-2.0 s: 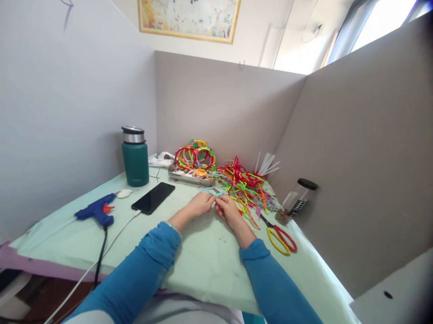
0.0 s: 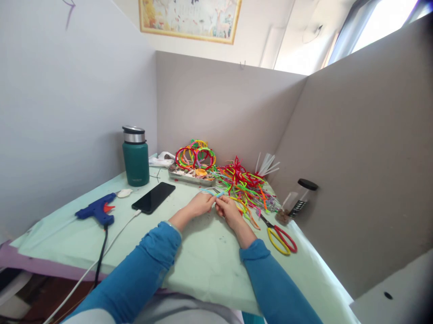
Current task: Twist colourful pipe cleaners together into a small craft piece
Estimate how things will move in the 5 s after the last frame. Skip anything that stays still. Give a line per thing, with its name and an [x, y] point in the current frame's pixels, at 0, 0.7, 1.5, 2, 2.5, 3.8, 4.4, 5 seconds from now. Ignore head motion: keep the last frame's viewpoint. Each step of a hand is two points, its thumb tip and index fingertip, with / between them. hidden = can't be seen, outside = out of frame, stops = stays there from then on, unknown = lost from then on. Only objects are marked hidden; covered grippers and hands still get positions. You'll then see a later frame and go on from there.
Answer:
left hand: [217, 197]/[212, 210] [216, 197]/[212, 210] [216, 197]/[212, 210] [216, 197]/[211, 210] [216, 196]/[213, 200] [216, 196]/[214, 195] [217, 195]/[213, 202] [217, 198]/[218, 195]

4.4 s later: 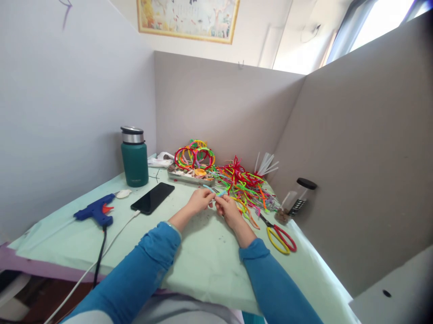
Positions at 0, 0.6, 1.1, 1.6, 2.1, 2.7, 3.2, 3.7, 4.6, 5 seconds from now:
left hand: [216, 194]/[212, 202] [216, 198]/[217, 195] [215, 200]/[218, 199] [215, 199]/[216, 201] stops

